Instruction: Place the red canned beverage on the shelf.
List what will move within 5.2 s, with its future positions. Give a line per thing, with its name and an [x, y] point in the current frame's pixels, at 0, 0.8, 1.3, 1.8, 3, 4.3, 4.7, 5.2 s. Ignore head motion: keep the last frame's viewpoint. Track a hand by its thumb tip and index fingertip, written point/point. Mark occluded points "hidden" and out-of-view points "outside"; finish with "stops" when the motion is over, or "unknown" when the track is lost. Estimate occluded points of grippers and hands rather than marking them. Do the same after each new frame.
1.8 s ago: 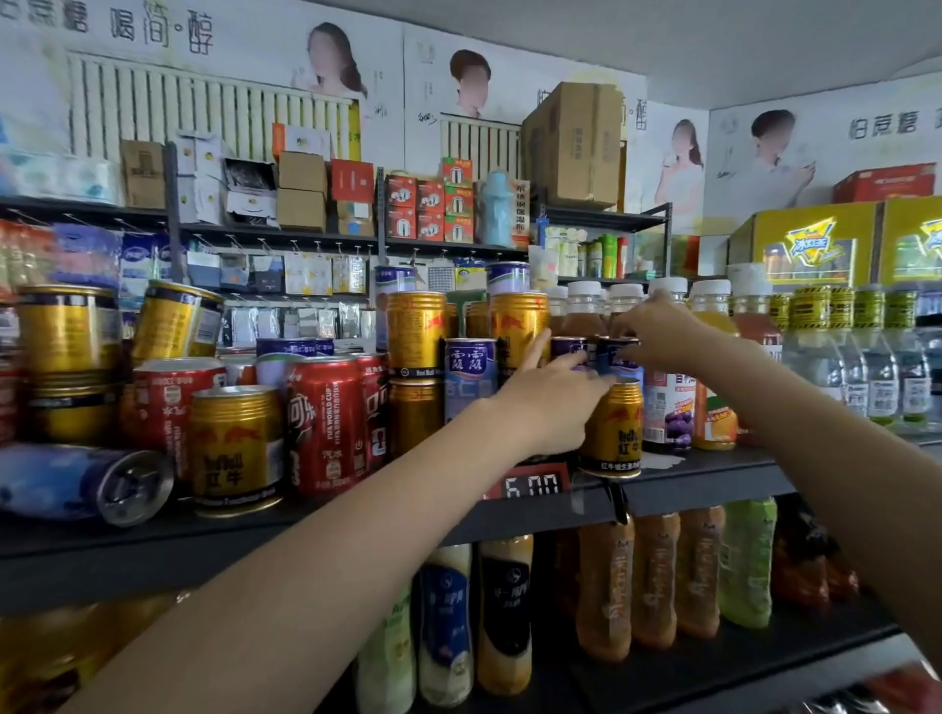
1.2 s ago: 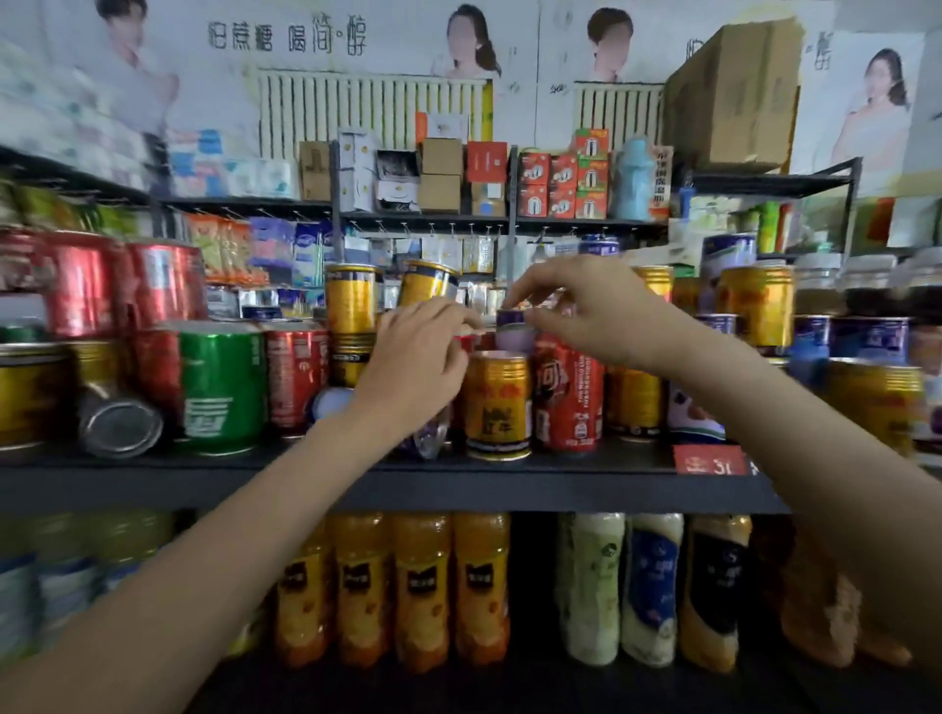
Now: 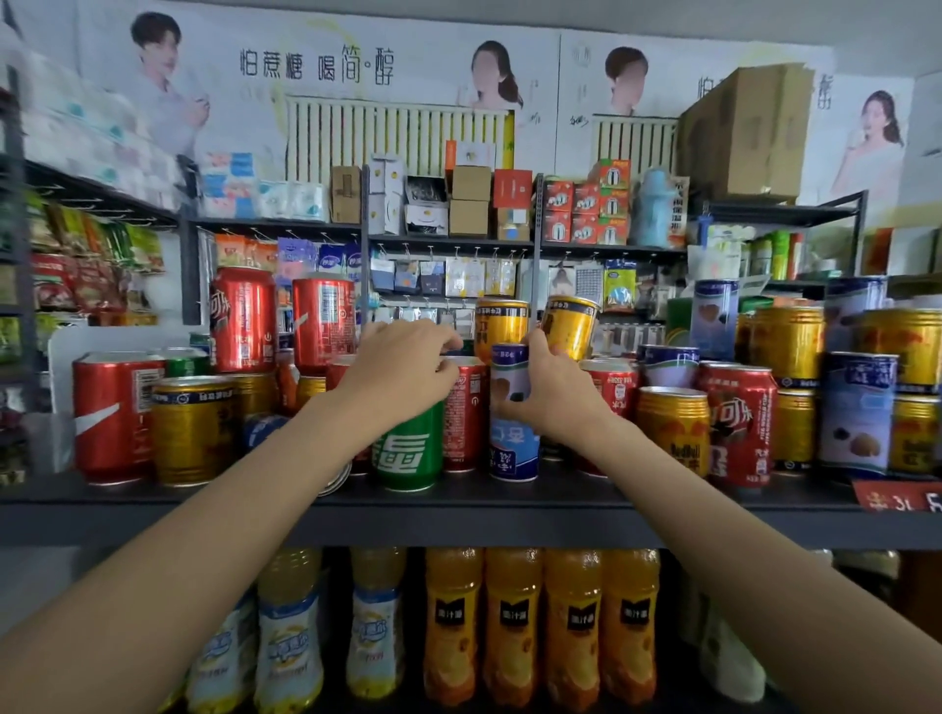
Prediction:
gold Red Bull can: [568, 327] [564, 327] [617, 257] [847, 292] [812, 445] stops
red Coca-Cola can: [608, 405] [608, 405] [608, 405] [608, 405] [608, 405] [598, 335] [583, 409] [589, 410]
white and orange drink can: hidden hidden hidden hidden hidden [616, 409] [616, 409] [615, 368]
left hand: [456, 357]/[465, 336] [494, 337]/[508, 343] [584, 292]/[553, 271] [744, 290]/[740, 268] [595, 342]/[603, 347] [637, 288]/[584, 298] [614, 371]/[546, 360] [606, 377]/[535, 381]
right hand: [485, 407]/[514, 350] [550, 323]/[568, 288] [623, 240]/[634, 221] [789, 311]/[863, 225] [700, 311]/[695, 310] [613, 365]/[596, 329] [603, 378]/[599, 343] [588, 363]/[583, 322]

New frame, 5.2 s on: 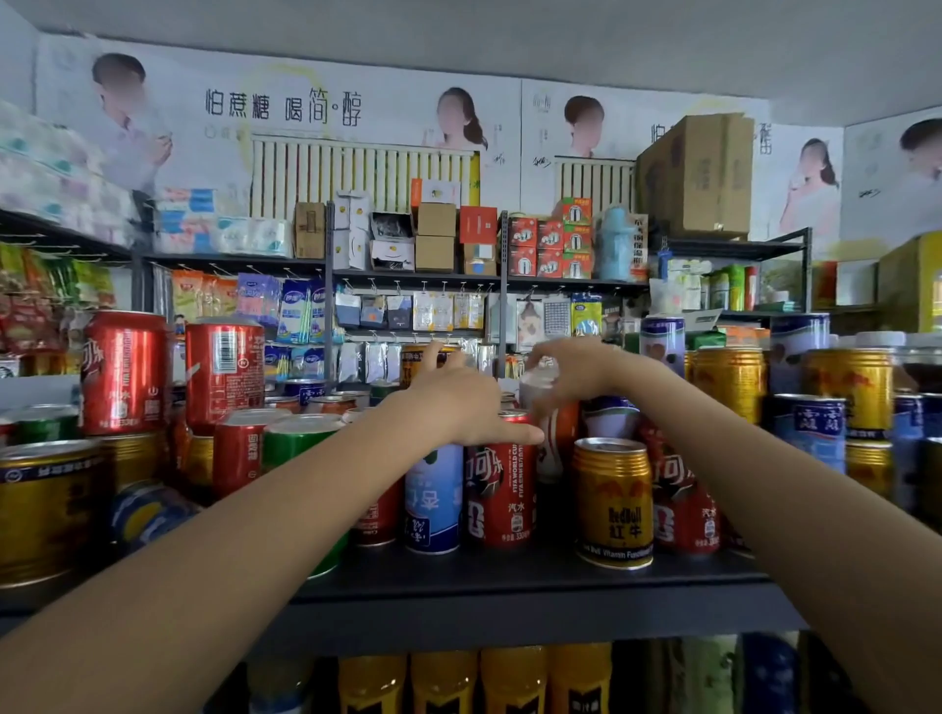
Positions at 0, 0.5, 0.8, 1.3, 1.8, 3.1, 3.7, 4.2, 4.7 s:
gold Red Bull can: [424, 364] [424, 364] [424, 364] [424, 364] [424, 364] [424, 364] [424, 364] [437, 352] [457, 295]
white and orange drink can: [548, 421] [562, 283] [553, 332] [550, 417] [556, 457] hidden hidden hidden hidden
left hand: [538, 431]/[462, 435] [533, 261]/[538, 286] [572, 307]/[545, 263] [520, 408]/[508, 419] [492, 394]/[499, 389] [452, 410]/[456, 398] [358, 372]/[374, 369] [358, 409]/[368, 405] [433, 264]/[431, 282]
right hand: [525, 412]/[522, 366] [554, 288]/[589, 229] [517, 345]/[533, 253] [538, 427]/[535, 366] [521, 391]/[525, 371] [471, 457]/[480, 418] [448, 313]/[459, 304] [429, 340]/[450, 299] [472, 307]/[483, 235]

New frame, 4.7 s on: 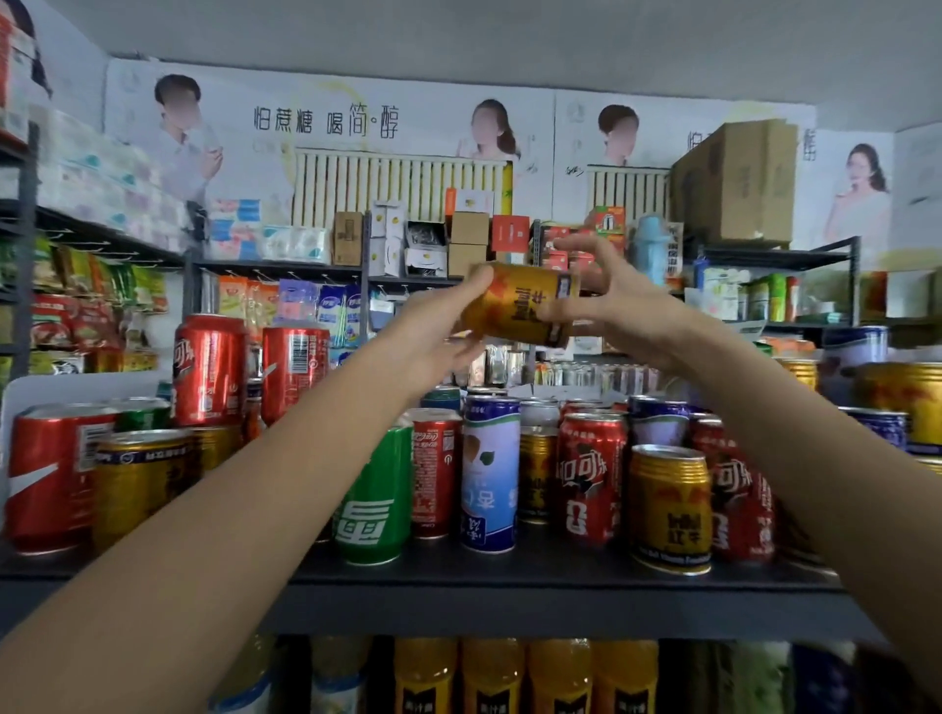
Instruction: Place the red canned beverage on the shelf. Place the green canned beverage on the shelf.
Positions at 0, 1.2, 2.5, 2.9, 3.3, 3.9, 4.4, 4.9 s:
gold Red Bull can: [518, 305] [543, 394] [539, 379] stops
green Sprite can: [374, 492] [374, 492] [384, 489] [456, 512] [535, 437] [476, 493] stops
red Coca-Cola can: [433, 473] [433, 473] [433, 473] [433, 473] [433, 473] [433, 473] [407, 460] [350, 314]
left hand: [498, 276]/[492, 292] [467, 399]/[484, 382] [272, 543]/[295, 483] [313, 483]/[316, 479] [330, 436]/[344, 401] [309, 424]/[343, 405] [310, 421]/[341, 410] [322, 268]/[346, 290]
right hand: [533, 316]/[542, 248] [500, 346]/[509, 330] [350, 500]/[351, 398] [458, 559]/[463, 463] [477, 450]/[544, 413] [382, 425]/[430, 355] [370, 430]/[400, 388] [337, 314]/[383, 245]

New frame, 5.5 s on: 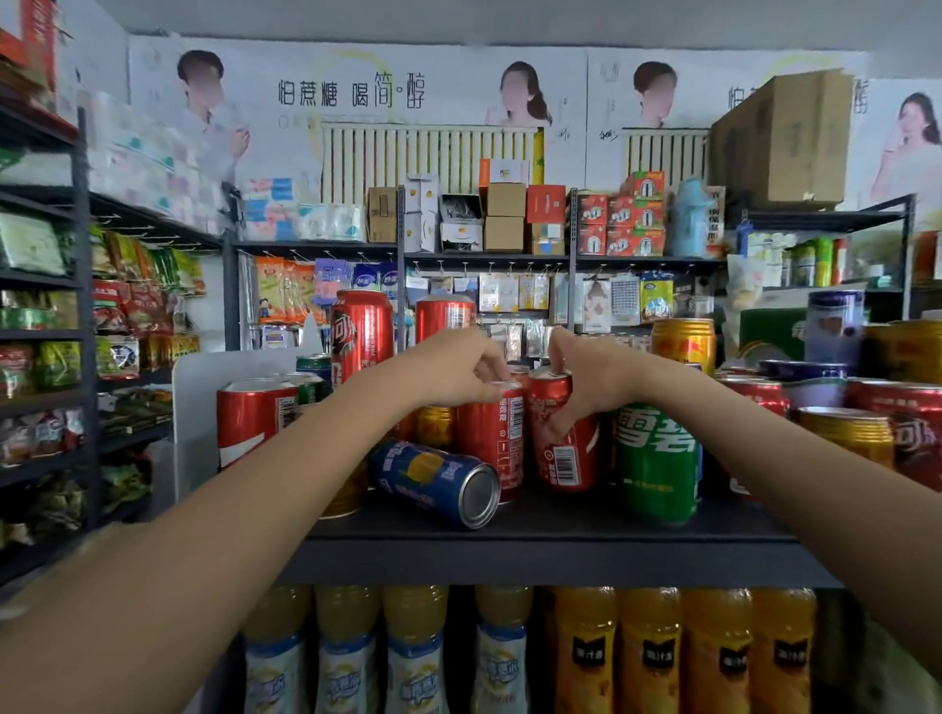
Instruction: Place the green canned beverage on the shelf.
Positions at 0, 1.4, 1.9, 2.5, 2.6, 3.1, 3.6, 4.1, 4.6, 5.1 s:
green Sprite can: [658, 456] [711, 420] [732, 455] [734, 459] [736, 458] [669, 454] [640, 446] [637, 449] [633, 451] [628, 447]
gold Red Bull can: [620, 441] [620, 441] [620, 441] [625, 442] [622, 439] [617, 308] [648, 260] [731, 429] [694, 457] [677, 452]
left hand: [506, 396]/[508, 384] [541, 399]/[546, 378] [598, 375]/[592, 359] [643, 415]/[628, 403] [643, 410]/[622, 401] [626, 261]/[615, 256] [606, 236]/[595, 254] [654, 416]/[627, 378] [646, 412]/[622, 380] [645, 411]/[622, 378]
right hand: [543, 437]/[547, 363] [672, 404]/[699, 340] [680, 444]/[704, 380] [678, 441]/[692, 352] [678, 443]/[697, 362] [615, 440]/[643, 359] [650, 251]/[682, 235] [687, 420]/[692, 375] [655, 439]/[658, 408] [701, 379]/[675, 362]

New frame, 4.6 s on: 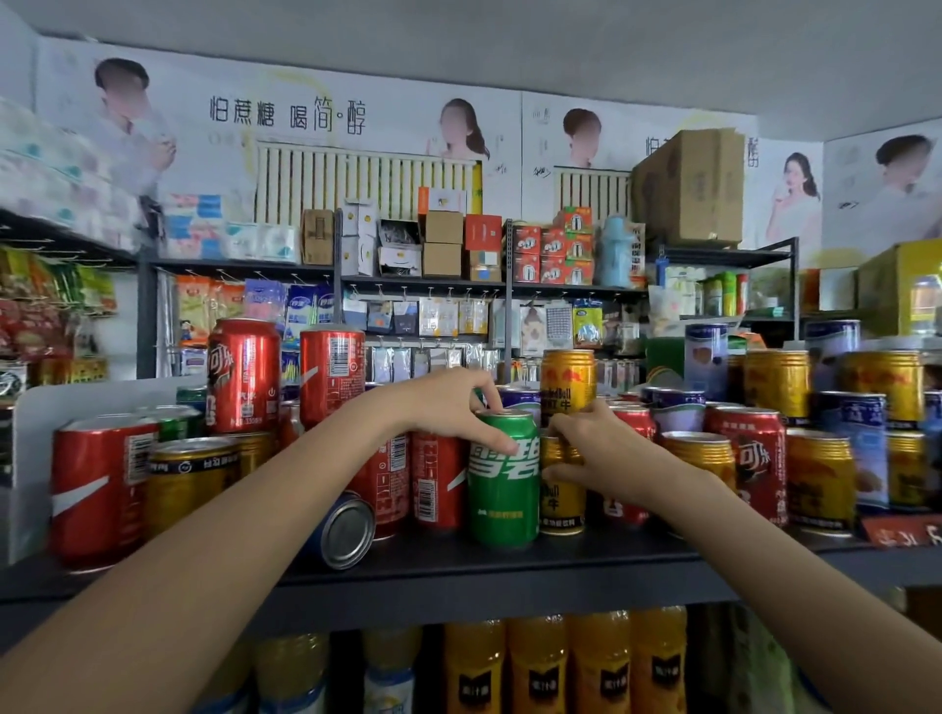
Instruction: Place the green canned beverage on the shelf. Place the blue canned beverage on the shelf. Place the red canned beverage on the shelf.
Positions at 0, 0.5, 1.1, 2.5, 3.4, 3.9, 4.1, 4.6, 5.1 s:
green Sprite can: [503, 480] [501, 476] [501, 477] [501, 477] [501, 477] [501, 477] [501, 477] [487, 474] [469, 470]
red Coca-Cola can: [437, 474] [437, 474] [437, 474] [437, 474] [437, 474] [440, 470] [433, 474] [410, 472] [394, 475]
blue can with yellow fruit picture: [336, 530] [336, 530] [301, 523] [272, 479] [277, 485] stops
red Coca-Cola can: [380, 480] [380, 480] [380, 480] [366, 475] [603, 362] [574, 474] [577, 478] [568, 470] [568, 470]
left hand: [519, 441]/[504, 409] [518, 440]/[505, 407] [296, 434]/[311, 432] [280, 403]/[304, 391] [502, 331]/[503, 303] [460, 430]/[470, 401] [456, 414]/[459, 406] [423, 421]/[437, 411] [414, 431]/[378, 416]
right hand: [533, 466]/[541, 435] [574, 407]/[553, 391] [273, 525]/[305, 492] [324, 445]/[378, 401] [555, 405]/[654, 275] [536, 509]/[608, 396] [541, 495]/[602, 393] [463, 497]/[488, 406] [440, 486]/[470, 397]

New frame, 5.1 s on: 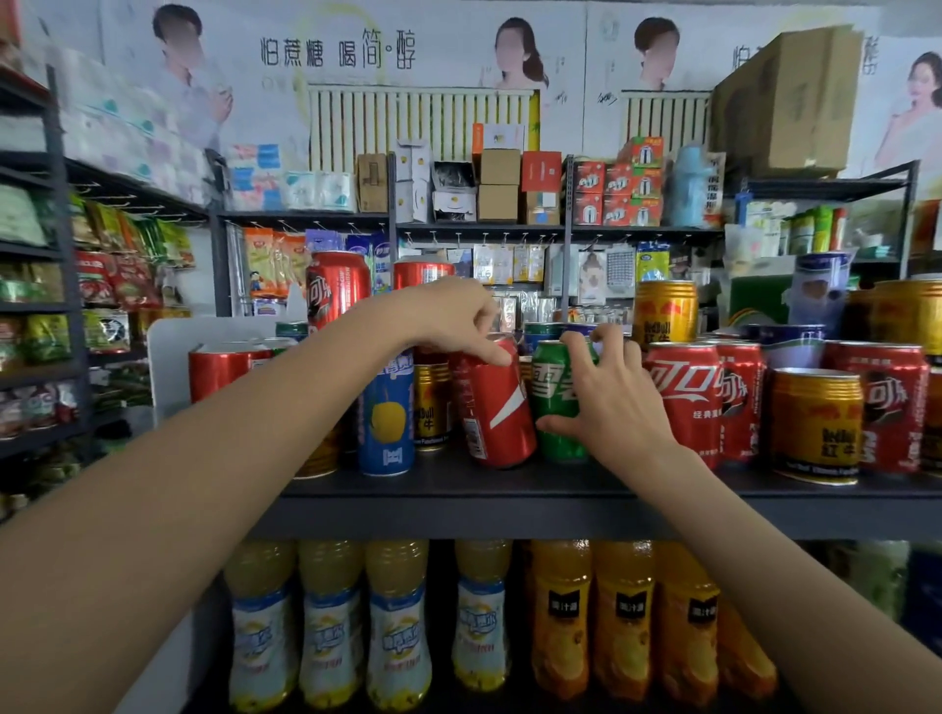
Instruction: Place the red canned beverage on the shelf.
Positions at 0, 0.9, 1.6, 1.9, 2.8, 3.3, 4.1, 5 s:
red Coca-Cola can: [493, 402] [456, 407] [446, 403] [448, 406] [496, 402] stops
red Coca-Cola can: [422, 286] [422, 286] [422, 286] [422, 286] [422, 286] [423, 307] [482, 232] [487, 276]
left hand: [510, 360]/[476, 344] [482, 367]/[444, 341] [467, 372]/[444, 340] [469, 372]/[446, 340] [519, 360]/[509, 343] [371, 331]/[383, 321] [477, 287]/[457, 229] [408, 334]/[409, 330]
right hand: [534, 416]/[564, 328] [493, 371]/[496, 329] [501, 358]/[509, 342] [483, 352]/[493, 345] [535, 330]/[534, 336] [389, 305]/[425, 250] [489, 232]/[478, 169] [456, 271]/[510, 222]

